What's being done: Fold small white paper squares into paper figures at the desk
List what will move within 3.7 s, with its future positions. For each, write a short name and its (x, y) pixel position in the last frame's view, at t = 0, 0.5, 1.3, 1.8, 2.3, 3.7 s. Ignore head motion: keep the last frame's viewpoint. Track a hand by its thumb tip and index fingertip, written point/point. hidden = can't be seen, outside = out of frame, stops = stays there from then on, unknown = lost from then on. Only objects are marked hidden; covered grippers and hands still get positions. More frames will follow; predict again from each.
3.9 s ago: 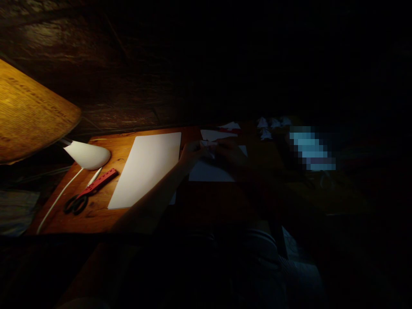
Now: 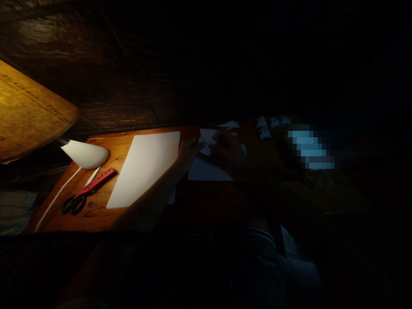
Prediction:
right hand: (209, 145)/(213, 141) (210, 144)/(212, 142) (213, 145)/(209, 148) (211, 149)/(210, 150) (209, 146)/(206, 144) (211, 142)/(215, 146)

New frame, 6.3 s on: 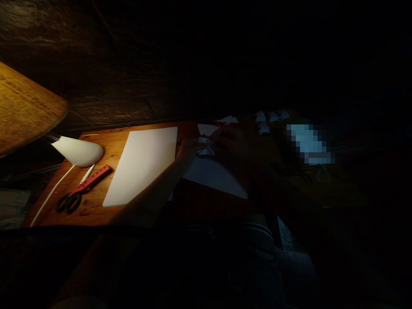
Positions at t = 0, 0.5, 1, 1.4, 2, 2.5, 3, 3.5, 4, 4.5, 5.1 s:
right hand: (209, 136)/(213, 140) (207, 143)/(211, 144) (209, 141)/(211, 145) (210, 143)/(210, 146) (209, 145)/(213, 145) (208, 144)/(212, 149) (208, 147)/(211, 151) (209, 145)/(211, 149) stops

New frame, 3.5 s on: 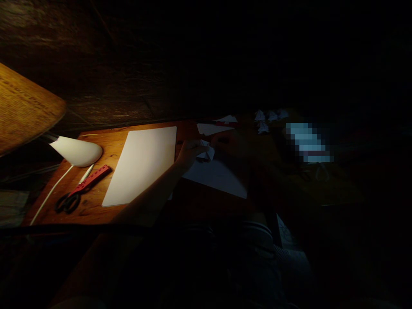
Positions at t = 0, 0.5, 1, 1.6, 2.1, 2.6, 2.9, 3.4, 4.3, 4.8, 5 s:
right hand: (208, 144)/(210, 149) (210, 144)/(210, 148) (209, 146)/(209, 150) (209, 143)/(212, 148) (212, 138)/(217, 142) (210, 141)/(214, 145) (207, 143)/(212, 146) (207, 139)/(211, 144) (207, 143)/(216, 145) stops

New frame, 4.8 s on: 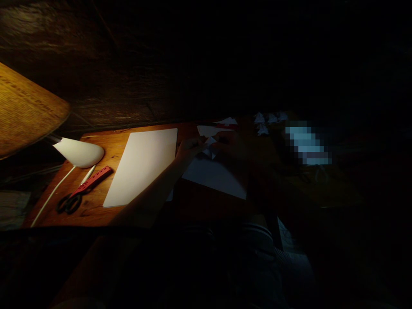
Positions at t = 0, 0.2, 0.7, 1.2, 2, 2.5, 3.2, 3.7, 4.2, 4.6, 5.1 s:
small folded white paper figure: (210, 148) (210, 148) (210, 148) (209, 148) (208, 146) (210, 152) (203, 143) (200, 141) (204, 144) (205, 147) (206, 147)
left hand: (209, 146)/(200, 151) (210, 146)/(200, 151) (216, 146)/(205, 153) (217, 148)/(207, 153) (211, 146)/(207, 149) (212, 153)/(205, 156) (205, 144)/(204, 142) (203, 140)/(200, 142) (207, 143)/(203, 147) (211, 149)/(210, 142) (215, 148)/(209, 151)
right hand: (212, 146)/(217, 146) (211, 145)/(216, 148) (206, 145)/(211, 149) (209, 146)/(212, 149) (207, 144)/(214, 149) (207, 145)/(215, 149) (209, 139)/(209, 137) (208, 145)/(208, 141) (209, 138)/(210, 142) (210, 138)/(211, 142) (212, 135)/(212, 140)

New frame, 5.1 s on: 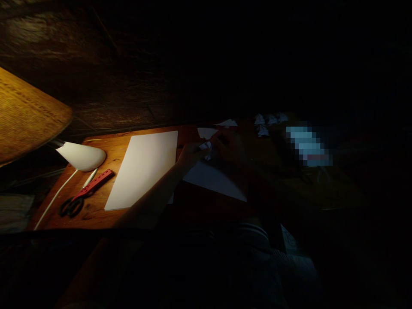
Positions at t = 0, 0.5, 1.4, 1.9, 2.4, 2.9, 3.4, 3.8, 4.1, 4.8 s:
left hand: (215, 150)/(209, 153) (213, 149)/(208, 150) (209, 149)/(209, 147) (209, 149)/(209, 145) (210, 150)/(208, 146) (209, 152)/(206, 152) (210, 150)/(205, 152) (207, 147)/(206, 147) (207, 148)/(207, 145) (211, 149)/(209, 149)
right hand: (211, 138)/(212, 142) (209, 140)/(210, 144) (208, 140)/(213, 140) (206, 144)/(211, 147) (208, 145)/(215, 140) (205, 144)/(210, 145) stops

